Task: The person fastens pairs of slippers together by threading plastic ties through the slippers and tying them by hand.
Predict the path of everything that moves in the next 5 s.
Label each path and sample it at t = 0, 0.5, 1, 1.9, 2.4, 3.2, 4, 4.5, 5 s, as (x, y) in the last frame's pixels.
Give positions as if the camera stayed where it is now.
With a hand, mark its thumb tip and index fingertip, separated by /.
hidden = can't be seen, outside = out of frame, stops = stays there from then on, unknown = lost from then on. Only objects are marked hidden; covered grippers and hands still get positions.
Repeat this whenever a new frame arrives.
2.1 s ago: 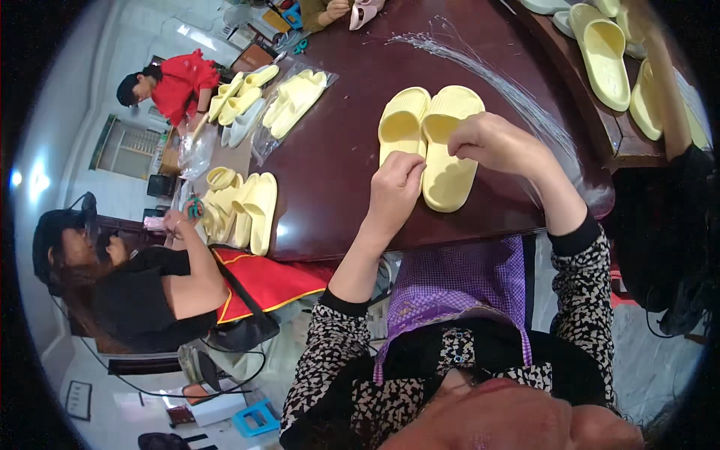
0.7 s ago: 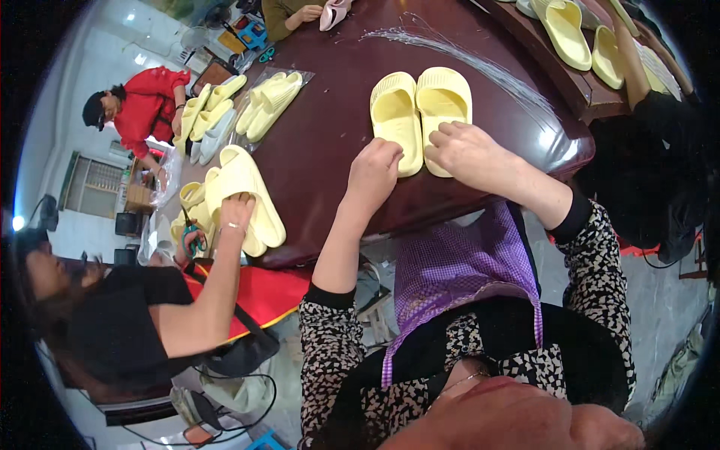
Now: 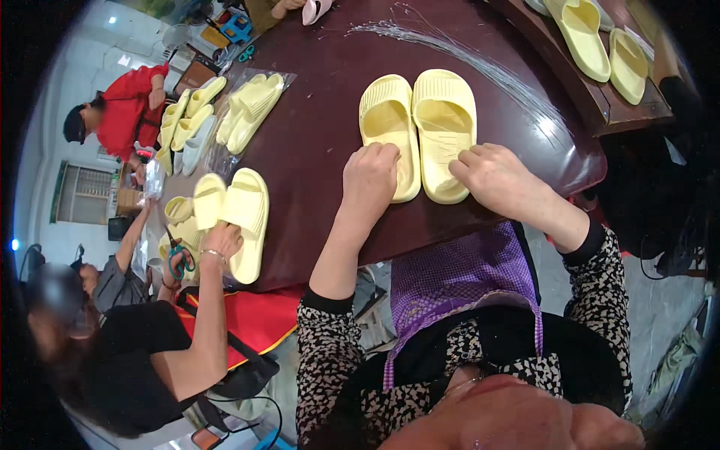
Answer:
yellow slipper (left foot): (389, 135) (389, 135) (389, 135) (388, 151) (388, 153) (389, 203) stops
yellow slipper (right foot): (444, 135) (444, 135) (444, 135) (444, 135) (444, 135) (457, 186) (462, 197) (462, 198) (458, 193)
clear plastic tie: (428, 161) (421, 131) (432, 113) (376, 51) (362, 69) (386, 90) (374, 86) (368, 102) (378, 93)
left hand: (394, 158)/(392, 156) (395, 141)/(394, 141) (396, 123)/(396, 123) (402, 123)/(404, 120) (408, 118)/(407, 115) (383, 105)/(382, 88) (366, 101)/(371, 101) (364, 101)/(365, 99) (370, 99)/(368, 96)
right hand: (469, 177)/(470, 175) (462, 152)/(461, 147) (465, 126)/(461, 117) (400, 55)/(400, 53) (384, 66)/(384, 64) (395, 83)/(394, 86) (393, 90)/(388, 90) (390, 102)/(387, 97) (398, 100)/(396, 96)

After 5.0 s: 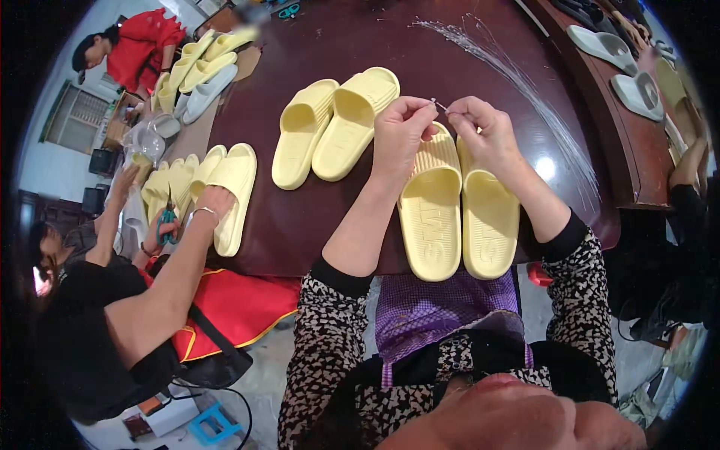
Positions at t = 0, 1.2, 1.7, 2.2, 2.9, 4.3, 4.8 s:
yellow slipper (left foot): (430, 205) (432, 203) (431, 207) (426, 199) (468, 177) (570, 69) (570, 69)
yellow slipper (right foot): (489, 208) (489, 211) (488, 214) (481, 193) (515, 140) (606, 95) (606, 95)
yellow slipper (left foot): (303, 133) (303, 133) (303, 133) (303, 133) (305, 128) (418, 155) (431, 148)
yellow slipper (right foot): (353, 121) (353, 121) (353, 121) (338, 139) (355, 120) (453, 140) (453, 140)
clear plastic tie: (440, 106) (437, 117) (434, 119) hidden hidden hidden hidden
left hand: (433, 108)/(431, 105) (431, 119)/(431, 118) (430, 121)/(430, 119) (368, 97)/(364, 84) (342, 112)/(328, 94) (416, 142)/(420, 125) (400, 129)/(404, 119)
right hand: (455, 118)/(453, 113) (449, 123)/(449, 120) (453, 121)/(452, 118) (486, 202)/(472, 183) (490, 160)/(494, 151) (534, 109)/(535, 111) (556, 86)/(550, 87)

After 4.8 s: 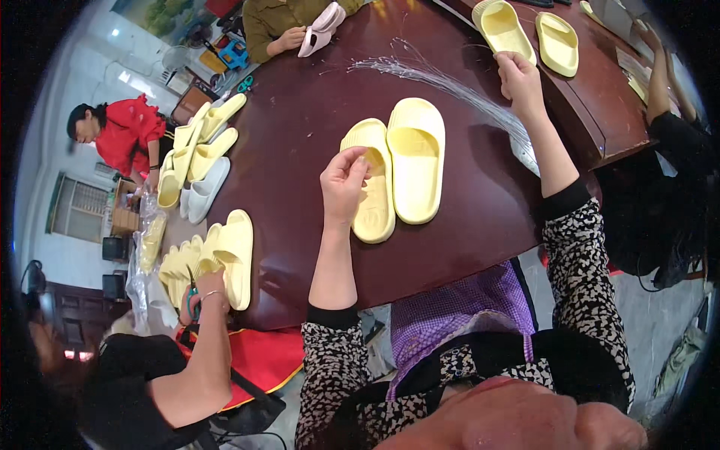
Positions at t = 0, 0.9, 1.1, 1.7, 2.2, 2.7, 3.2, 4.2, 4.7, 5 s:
clear plastic tie: (486, 47) (429, 77) (394, 77) (347, 116) (434, 99) (432, 184) (429, 196) (432, 207) stops
left hand: (363, 160)/(365, 149) (410, 91)/(414, 90) (374, 71)/(379, 71) (315, 106)/(320, 106) (391, 161)/(390, 160) (414, 198)/(413, 194) (414, 217)/(413, 212) (413, 221)/(410, 218) stops
right hand: (499, 57)/(495, 61) (470, 76)/(459, 82) (453, 115)/(455, 96) (454, 114)/(458, 93) (457, 143)/(445, 120) (444, 179)/(442, 172) (440, 201)/(443, 194) (444, 206)/(447, 200) stops

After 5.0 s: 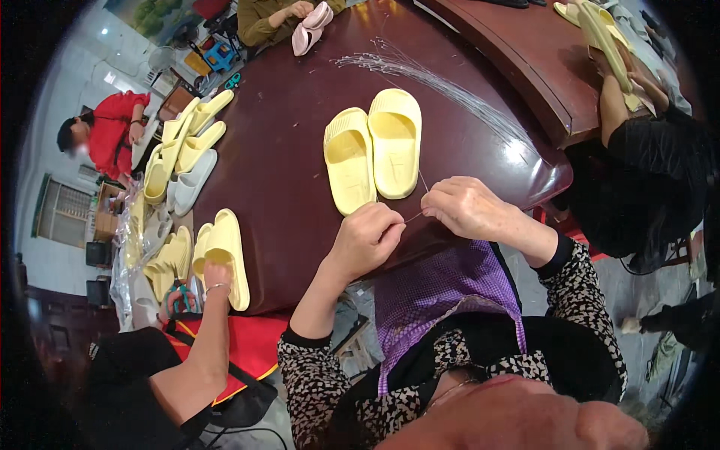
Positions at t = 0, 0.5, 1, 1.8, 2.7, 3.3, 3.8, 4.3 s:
yellow slipper (left foot): (350, 161) (350, 161) (350, 161) (350, 161) (428, 203) (407, 217) (390, 208) (382, 211)
yellow slipper (right foot): (395, 143) (395, 143) (395, 143) (395, 143) (395, 143) (395, 143) (460, 197) (456, 199)
clear plastic tie: (419, 214) (412, 210) (399, 151) (431, 115) (395, 127) (386, 127) (369, 124) (376, 117)
left hand: (399, 225)/(397, 221) (396, 221)/(395, 219) (392, 158)/(388, 158) (421, 165)/(416, 166) (455, 180)/(450, 176) (447, 207)/(445, 189) (357, 110)/(364, 106) (368, 114)/(370, 109)
right hand: (432, 211)/(436, 205) (429, 203)/(430, 198) (412, 146)/(411, 141) (434, 94)/(441, 90) (400, 126)/(406, 129) (394, 132)/(396, 137) (377, 133)/(376, 131) (386, 120)/(385, 125)

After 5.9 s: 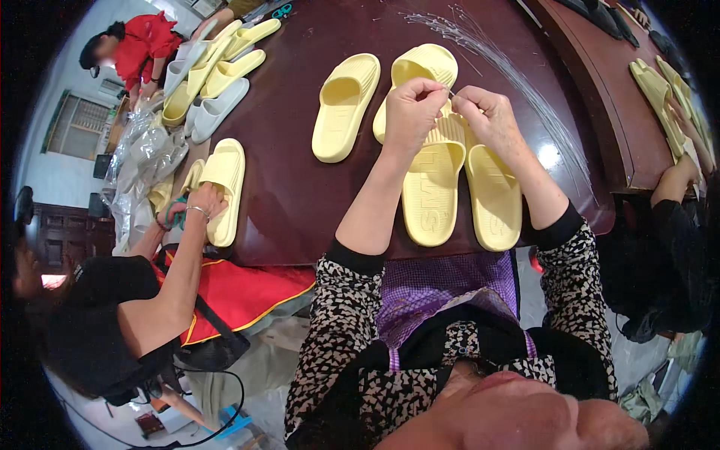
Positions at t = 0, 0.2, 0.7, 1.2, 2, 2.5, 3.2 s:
yellow slipper (left foot): (432, 180) (431, 181) (433, 180) (434, 181) (432, 173) (470, 157) (621, 72)
yellow slipper (right foot): (494, 189) (494, 189) (494, 190) (494, 189) (480, 174) (515, 137) (645, 81)
left hand: (446, 90)/(447, 93) (446, 92)/(447, 92) (447, 98)/(446, 98) (445, 105)/(445, 104) (354, 116)/(353, 110) (336, 117)/(335, 110) (345, 113)/(343, 106)
right hand: (460, 102)/(459, 110) (461, 101)/(458, 108) (460, 104)/(459, 113) (461, 111)/(462, 121) (488, 167)/(476, 148) (496, 133)/(500, 132) (528, 82)/(529, 79)

